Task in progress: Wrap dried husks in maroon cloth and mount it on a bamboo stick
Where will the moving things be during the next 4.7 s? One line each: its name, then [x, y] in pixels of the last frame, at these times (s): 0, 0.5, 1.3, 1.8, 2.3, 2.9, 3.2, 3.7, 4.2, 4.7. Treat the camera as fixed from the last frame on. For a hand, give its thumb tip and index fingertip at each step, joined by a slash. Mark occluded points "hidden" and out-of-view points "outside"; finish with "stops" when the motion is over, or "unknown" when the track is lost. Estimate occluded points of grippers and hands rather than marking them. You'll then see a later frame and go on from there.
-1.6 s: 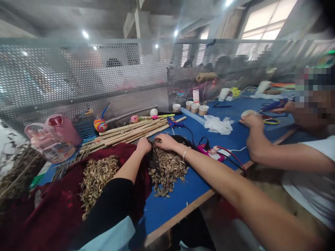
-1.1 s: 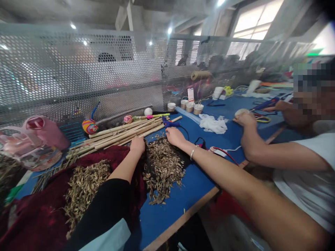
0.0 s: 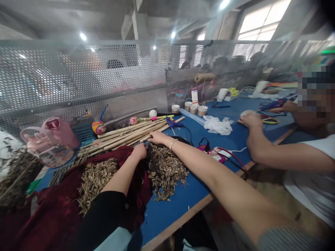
main pile of dried husks: [96, 181] [96, 181] [96, 181] [96, 181] [96, 181] [96, 181] [96, 181] [96, 181] [96, 181] [95, 200]
smaller batch of dried husks: [167, 171] [167, 173] [167, 161] [162, 160] [161, 161] [164, 155] [162, 152] [166, 156] [118, 163] [158, 158]
left hand: [148, 149]/[146, 149] [145, 155]/[144, 151] [149, 201]/[148, 187] [130, 200]/[135, 196] [132, 202]/[136, 202] [138, 205]/[141, 204] [141, 206]/[146, 202] [144, 210]/[148, 198] [100, 243]/[100, 229] [86, 248]/[65, 239]
right hand: [150, 141]/[152, 139] [157, 147]/[154, 150] [153, 178]/[154, 176] [156, 191]/[159, 173] [169, 150]/[169, 152] [156, 159]/[154, 153] [159, 152]/[159, 151] [161, 141]/[163, 144] [97, 162]/[101, 163] [56, 226]/[58, 203]

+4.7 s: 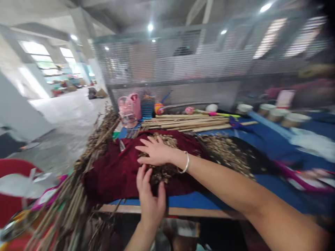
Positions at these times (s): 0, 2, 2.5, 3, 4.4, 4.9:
smaller batch of dried husks: [226, 151] [226, 151] [227, 149] [223, 151] [237, 152] [224, 147]
right hand: [140, 161]/[138, 149] [150, 147]/[152, 145] [199, 137]/[196, 138] [218, 147]/[214, 142] [210, 181]/[206, 174] [209, 152]/[210, 138]

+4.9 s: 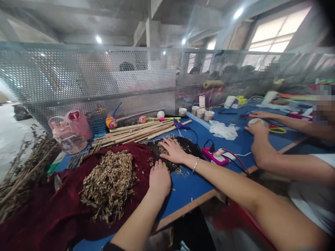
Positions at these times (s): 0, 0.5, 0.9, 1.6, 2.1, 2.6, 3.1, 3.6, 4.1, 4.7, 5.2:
left hand: [167, 170]/[164, 162] [167, 171]/[164, 162] [167, 171]/[164, 162] [156, 184]/[158, 175] [98, 214]/[96, 204] [116, 204]/[114, 194] [179, 172]/[171, 162] [178, 174]/[170, 164] [177, 175]/[170, 165] [166, 170]/[168, 168] [165, 170]/[168, 169]
right hand: [160, 156]/[160, 143] [165, 154]/[163, 152] [163, 153]/[163, 151] [129, 143]/[131, 147] [89, 193]/[93, 185] [117, 165]/[112, 156] [175, 142]/[173, 140] [161, 151]/[160, 151] [170, 151]/[172, 148] [173, 159]/[176, 153] [176, 141]/[179, 148]

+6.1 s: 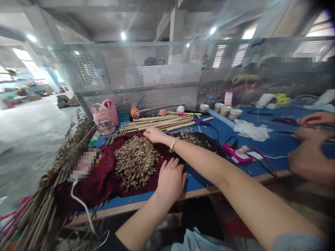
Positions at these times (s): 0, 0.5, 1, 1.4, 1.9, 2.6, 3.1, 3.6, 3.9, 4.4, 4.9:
black cloth: [196, 144] [196, 144] [196, 144] [196, 144] [196, 144] [196, 144] [196, 144] [196, 144] [196, 144] [187, 144] [184, 144]
smaller batch of dried husks: [189, 138] [189, 138] [189, 138] [189, 138] [189, 138] [189, 138] [189, 138] [189, 138] [189, 138] [186, 144] hidden
left hand: [185, 173]/[184, 168] [180, 172]/[180, 167] [184, 161]/[182, 155] [185, 162]/[183, 156] [185, 163]/[183, 156] [185, 163]/[183, 157] [185, 163]/[183, 157] [185, 162]/[183, 156] [185, 162]/[183, 157] [185, 163]/[183, 158] [184, 171]/[184, 166]
right hand: [145, 133]/[148, 138] [165, 127]/[166, 132] [180, 131]/[186, 129] [168, 134]/[170, 133] [180, 129]/[179, 129] [175, 131]/[174, 132] [179, 128]/[182, 130] [187, 129]/[189, 131] [214, 125]/[211, 125] [195, 136]/[196, 137] [182, 150]/[175, 142]

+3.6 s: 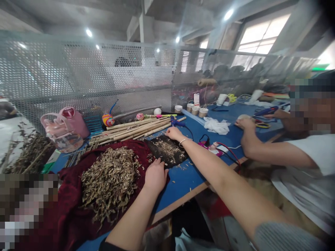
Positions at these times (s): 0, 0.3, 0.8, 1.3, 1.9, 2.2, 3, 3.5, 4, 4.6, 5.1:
maroon cloth: [74, 195] [74, 195] [74, 195] [74, 195] [74, 195] [86, 207] [121, 187] [125, 189] [115, 190] [115, 190] [118, 187]
black cloth: [169, 150] [169, 150] [167, 150] [164, 151] [181, 145] [180, 140] stops
main pile of dried husks: [110, 181] [110, 181] [110, 181] [110, 181] [110, 181] [110, 181] [146, 171] [145, 172] [145, 172] [143, 173] [146, 171]
phone with white cable: [27, 208] [27, 208] [27, 208] [27, 208] [27, 208] [34, 199] [29, 205] [26, 209] stops
left hand: [166, 170]/[164, 163] [167, 170]/[164, 163] [167, 170]/[165, 164] [167, 182]/[166, 175] [156, 194]/[154, 182] [53, 215]/[38, 208] [13, 195]/outside [118, 182]/[109, 173] [106, 199]/[103, 191] [101, 191]/[102, 190] [104, 156]/[107, 155]
right hand: [166, 133]/[167, 135] [188, 127]/[186, 127] [173, 139]/[174, 140] [162, 156]/[155, 148] [163, 144]/[167, 142] [156, 160]/[161, 160] [182, 144]/[181, 143] [181, 145]/[181, 142] [162, 157]/[162, 153] [151, 160]/[151, 154] [136, 158]/[134, 148]

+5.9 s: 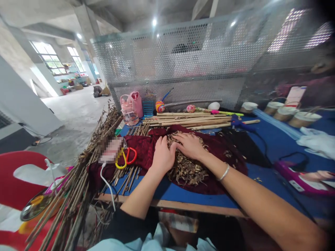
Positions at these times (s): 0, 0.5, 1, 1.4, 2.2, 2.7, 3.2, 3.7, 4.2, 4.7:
maroon cloth: [162, 162] [167, 158] [161, 154] [160, 153] [163, 158] [162, 157] [160, 154] [165, 157] [167, 155] [168, 152]
black cloth: [246, 145] [246, 145] [250, 136] [236, 136] [196, 108] [207, 116] stops
main pile of dried husks: [186, 160] [188, 158] [185, 158] [185, 158] [185, 158] [185, 158] [185, 158] [193, 151] [194, 153] [199, 149]
left hand: [174, 142]/[166, 135] [174, 136]/[169, 133] [162, 130]/[160, 126] [163, 133]/[159, 130] [163, 139]/[162, 137] [160, 140]/[158, 137] [157, 143]/[154, 136] [162, 144]/[161, 146] [177, 124]/[172, 124] [191, 111]/[189, 114]
right hand: [174, 142]/[172, 136] [200, 129]/[193, 127] [224, 129]/[223, 131] [233, 143]/[232, 140] [197, 118]/[193, 117] [235, 128]/[238, 121] [216, 135]/[216, 136] [226, 132]/[225, 130] [202, 122]/[206, 118] [195, 114]/[191, 114]

